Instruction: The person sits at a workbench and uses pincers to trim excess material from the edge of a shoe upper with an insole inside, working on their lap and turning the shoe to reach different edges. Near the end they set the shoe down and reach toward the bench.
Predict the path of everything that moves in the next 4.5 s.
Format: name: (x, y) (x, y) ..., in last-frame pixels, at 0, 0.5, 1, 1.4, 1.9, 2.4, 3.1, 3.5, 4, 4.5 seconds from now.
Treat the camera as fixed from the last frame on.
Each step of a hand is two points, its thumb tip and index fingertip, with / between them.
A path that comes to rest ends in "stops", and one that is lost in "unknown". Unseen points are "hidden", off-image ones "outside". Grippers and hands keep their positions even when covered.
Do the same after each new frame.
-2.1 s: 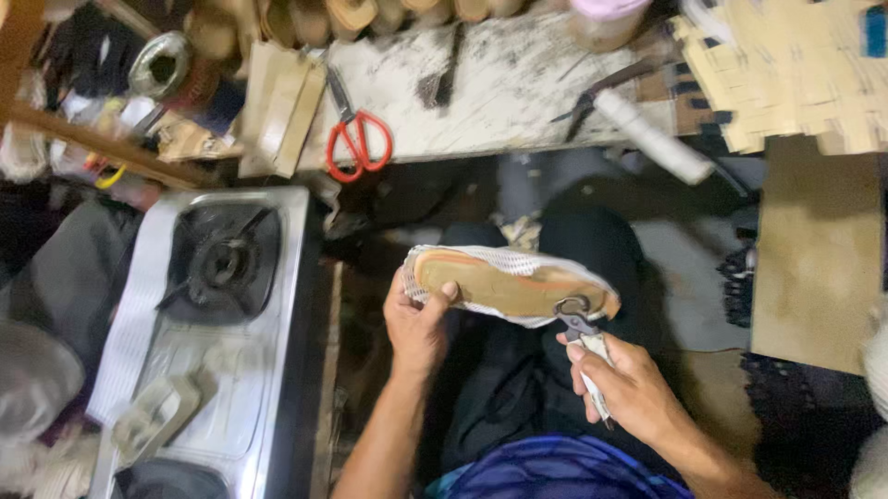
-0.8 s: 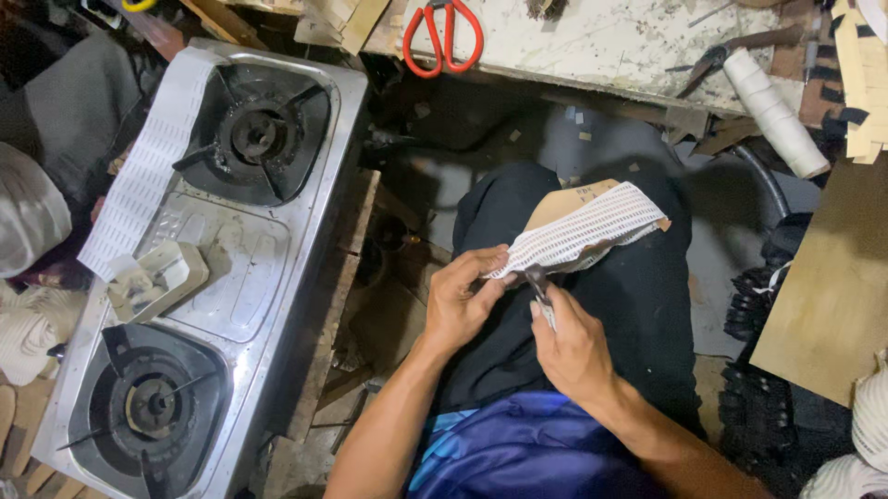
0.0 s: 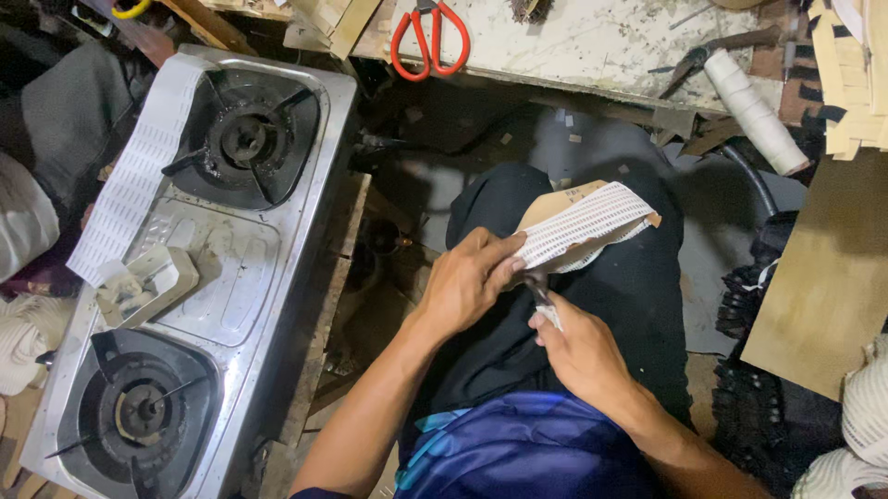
shoe with white woven upper and tan insole: (576, 230) (576, 228) (578, 228) (580, 226) (535, 254) (564, 312) (593, 330) (586, 322) (597, 330) (589, 320)
pincers with white wrapped handles: (545, 305) (554, 303) (561, 306) (573, 306) (618, 303) (630, 328) (682, 332) (639, 323) (664, 337) (643, 322)
left hand: (518, 262)/(523, 235) (514, 271)/(520, 242) (523, 267)/(520, 241) (513, 264)/(519, 231) (476, 262)/(483, 207) (569, 283)/(574, 247) (614, 308)/(632, 269) (591, 293)/(619, 257) (603, 304)/(637, 273) (599, 291)/(630, 257)
right hand: (541, 318)/(534, 299) (548, 313)/(551, 291) (565, 331)/(561, 315) (554, 307)/(562, 308) (601, 325)/(597, 304) (634, 347)/(599, 326) (661, 342)/(672, 369) (623, 325)/(625, 322) (664, 349)/(641, 341) (635, 321)/(635, 330)

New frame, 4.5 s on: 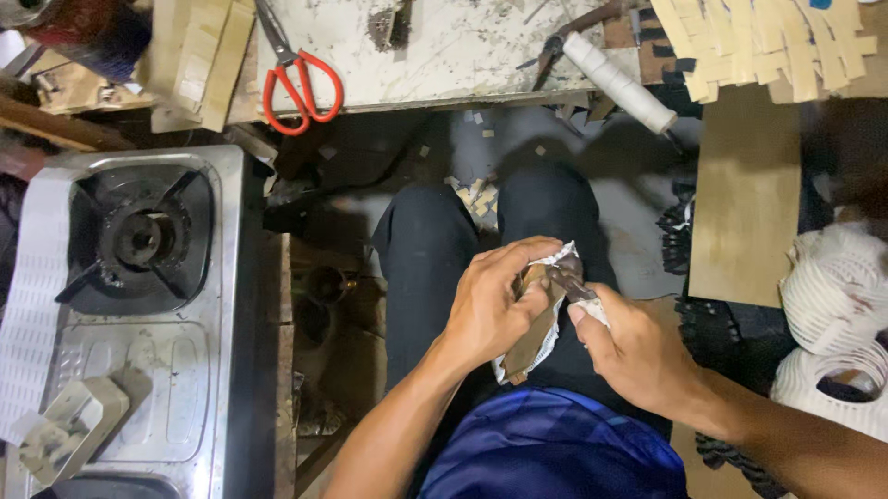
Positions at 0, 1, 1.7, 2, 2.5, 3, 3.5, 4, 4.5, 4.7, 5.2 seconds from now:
shoe with white woven upper and tan insole: (534, 316) (523, 322) (521, 307) (530, 319) (529, 317) (528, 320) (520, 320) (515, 319) (513, 313) (511, 308) (509, 292)
pincers with white wrapped handles: (586, 301) (566, 292) (611, 296) (577, 308) (577, 298) (579, 297) (554, 295) (558, 296) (646, 346) (557, 299) (551, 278)
left hand: (535, 286)/(553, 245) (520, 274)/(536, 243) (504, 282)/(523, 235) (519, 295)/(540, 246) (521, 291)/(541, 243) (543, 253)/(550, 258) (506, 278)/(524, 244) (498, 279)/(509, 241) (495, 279)/(506, 239) (489, 272)/(498, 239) (464, 220)/(486, 220)
right hand: (577, 303)/(582, 310) (561, 310)/(569, 325) (597, 312)/(591, 289) (567, 317)/(550, 313) (561, 310)/(572, 330) (577, 315)/(592, 317) (550, 304)/(561, 312) (556, 319)/(560, 305) (580, 326)/(582, 325) (556, 304)/(567, 315) (545, 290)/(556, 295)

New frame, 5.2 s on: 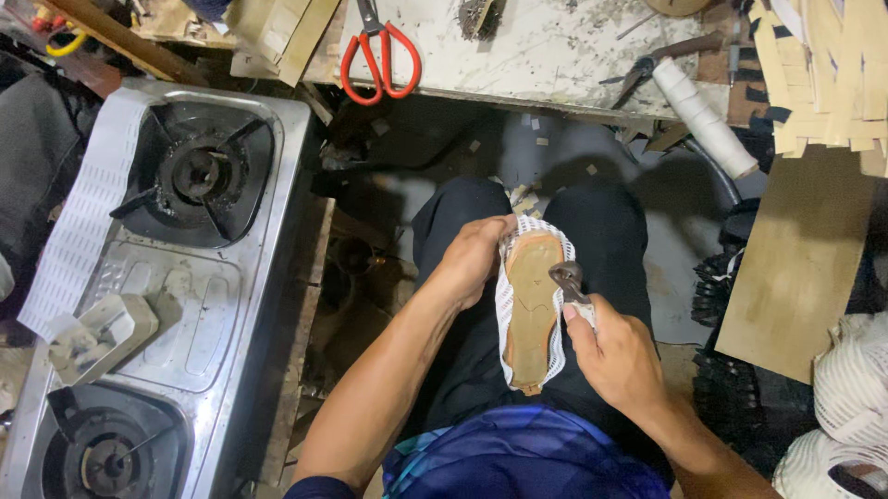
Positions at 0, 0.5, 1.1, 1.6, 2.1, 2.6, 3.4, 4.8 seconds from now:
shoe with white woven upper and tan insole: (533, 305) (532, 304) (523, 303) (553, 338) (574, 349) (560, 343) (544, 340) (534, 315)
pincers with white wrapped handles: (580, 301) (578, 298) (590, 389) (620, 351) (657, 362) (626, 345) (589, 351) hidden
left hand: (504, 225)/(525, 229) (531, 263)/(540, 240) (516, 258)/(528, 232) (562, 320)/(575, 281) (567, 346)/(601, 311) (571, 317)/(607, 285) (549, 292)/(561, 272) (535, 274)/(550, 251)
right hand: (571, 312)/(581, 320) (568, 307)/(576, 316) (586, 398)/(589, 399) (613, 366)/(583, 358) (644, 377)/(654, 401) (616, 360)/(628, 383) (581, 370)/(594, 375) outside/(519, 7)

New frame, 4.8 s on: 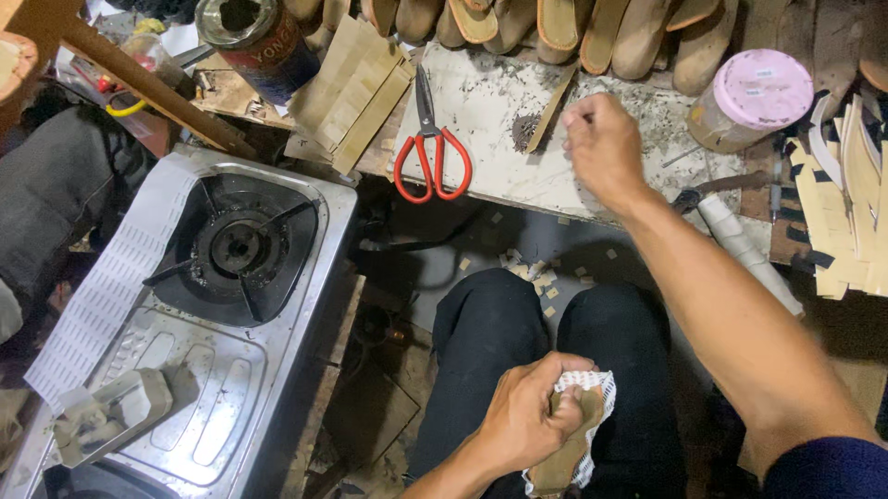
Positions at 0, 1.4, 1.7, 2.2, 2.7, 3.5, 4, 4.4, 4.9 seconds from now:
shoe with white woven upper and tan insole: (569, 437) (573, 448) (574, 449) (574, 447) (574, 446) (578, 446) (566, 439) (564, 431) (541, 414)
hammer with white wrapped handle: (735, 238) (735, 238) (735, 238) (735, 238) (726, 232) outside (722, 478) (730, 238) (748, 255)
left hand: (571, 391)/(587, 367) (588, 407)/(600, 377) (589, 413)/(602, 380) (590, 411)/(595, 399) (577, 399)/(574, 393) (581, 401)/(584, 393) (571, 397)/(577, 366) (567, 414)/(565, 355) (536, 355)/(543, 322)
right hand: (562, 113)/(566, 120) (601, 420)/(601, 409) (605, 418)/(605, 407) (593, 409)/(603, 403) (703, 256)/(727, 228) outside (683, 472)/(688, 460) (716, 262)/(734, 229) outside/(589, 497)

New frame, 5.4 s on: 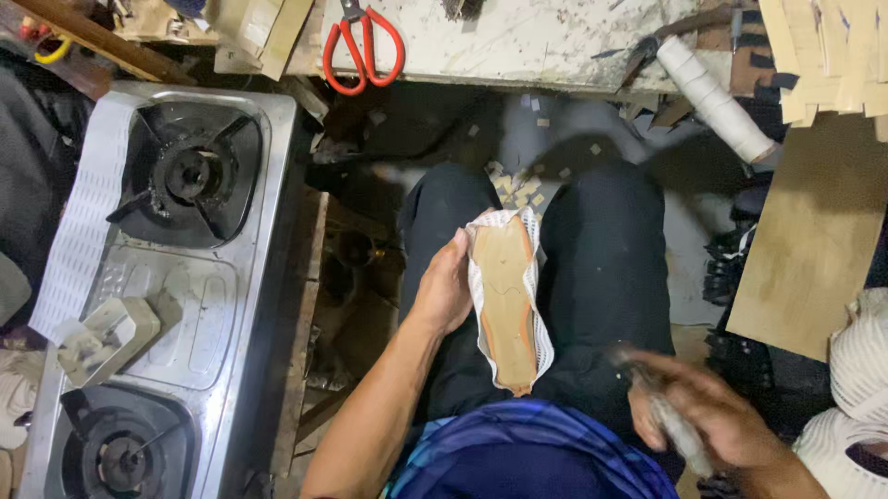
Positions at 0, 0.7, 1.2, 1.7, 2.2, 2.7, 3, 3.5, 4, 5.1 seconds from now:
shoe with white woven upper and tan insole: (506, 299) (569, 312) (565, 311) (565, 309) (566, 307) (569, 312) (565, 313) (564, 315) (568, 316) (560, 310)
pincers with white wrapped handles: (666, 413) (639, 292) (630, 282) (648, 299) (628, 289) (635, 294) (620, 295) (617, 298) (620, 306) (701, 400)
left hand: (463, 232)/(500, 221) (588, 283)/(574, 220) (590, 284)/(578, 221) (593, 273)/(593, 225) (593, 253)/(602, 216) (604, 265)/(598, 218) (594, 251)/(598, 225) (590, 269)/(595, 231) (592, 268)/(597, 240) (552, 245)/(581, 236)
right hand: (669, 388)/(610, 353) (631, 312)/(614, 273) (643, 308)/(621, 253) (634, 311)/(629, 275) (631, 315)/(633, 258) (636, 322)/(642, 265) (615, 314)/(628, 261) (608, 327)/(621, 272) (615, 338)/(629, 292) (630, 347)/(628, 340)

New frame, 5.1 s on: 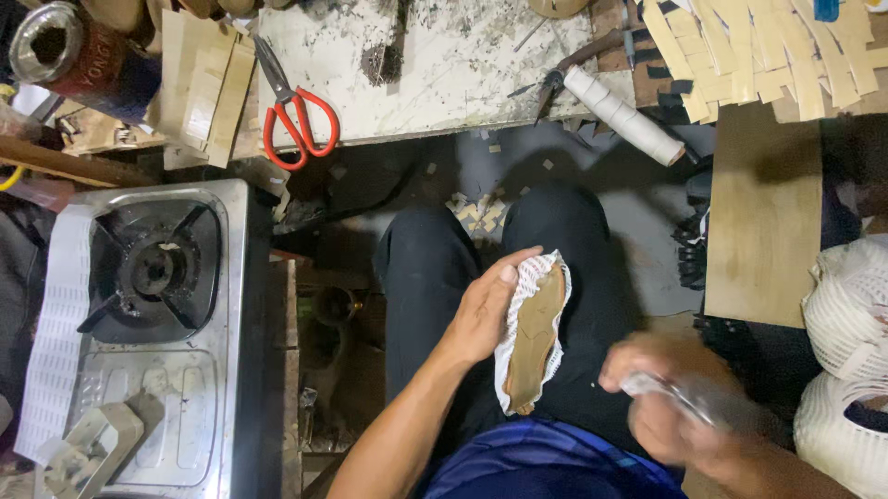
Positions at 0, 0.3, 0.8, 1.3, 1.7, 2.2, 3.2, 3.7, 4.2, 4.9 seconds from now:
shoe with white woven upper and tan insole: (533, 330) (521, 330) (511, 314) (512, 319) (514, 315) (518, 320) (502, 321) (526, 341) (541, 354) (497, 326)
pincers with white wrapped handles: (669, 396) (560, 372) (556, 332) (556, 332) (556, 332) (556, 332) (550, 345) (604, 344) (610, 341) (532, 191)
hammer with white wrapped handle: (613, 108) (613, 108) (602, 95) (548, 280) (550, 269) (592, 265) (611, 96) stops
left hand: (510, 270)/(539, 254) (500, 266)/(522, 250) (461, 223)/(515, 223) (457, 226)/(504, 215) (467, 223)/(524, 225) (464, 224)/(519, 232) (490, 245)/(501, 243) (526, 290)/(532, 270) (548, 309)/(554, 288) (472, 249)/(486, 239)
right hand: (597, 356)/(595, 349) (562, 392)/(566, 367) (607, 129)/(621, 90) (548, 302)/(548, 280) (558, 305)/(561, 276) (574, 294)/(572, 278) (556, 367)/(545, 316) (604, 370)/(593, 368) (603, 370)/(600, 367) (533, 215)/(550, 209)

